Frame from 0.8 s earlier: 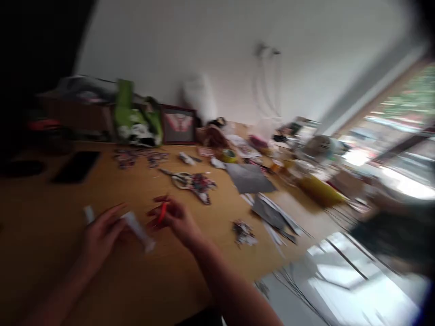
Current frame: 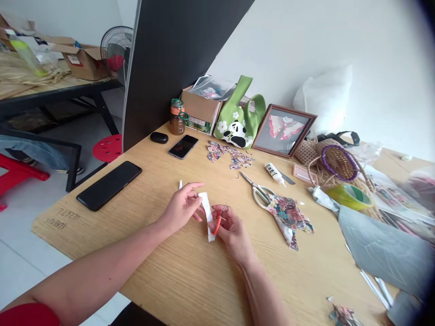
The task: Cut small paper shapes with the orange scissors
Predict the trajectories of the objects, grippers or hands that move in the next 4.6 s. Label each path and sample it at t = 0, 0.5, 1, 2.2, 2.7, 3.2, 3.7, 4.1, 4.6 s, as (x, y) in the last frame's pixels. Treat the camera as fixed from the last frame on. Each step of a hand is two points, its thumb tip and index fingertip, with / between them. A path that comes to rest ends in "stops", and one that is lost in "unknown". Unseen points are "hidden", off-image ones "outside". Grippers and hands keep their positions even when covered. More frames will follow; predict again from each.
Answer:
small orange-handled scissors: (218, 222) (219, 220) (223, 214) (205, 223) stops
white paper strip: (207, 216) (209, 210) (200, 195) (194, 186) (194, 188) (196, 189) stops
left hand: (206, 199)/(204, 185) (215, 213)/(213, 212) (207, 201)/(202, 199) (202, 196)/(200, 183) (201, 196)/(198, 188) (203, 198)/(200, 187) (204, 201)/(200, 189) (203, 204)/(200, 191) (203, 205)/(199, 192)
right hand: (209, 222)/(213, 210) (210, 218)/(217, 207) (215, 215)/(223, 204) (199, 230)/(204, 232) (202, 229)/(205, 234) (201, 227)/(205, 233) stops

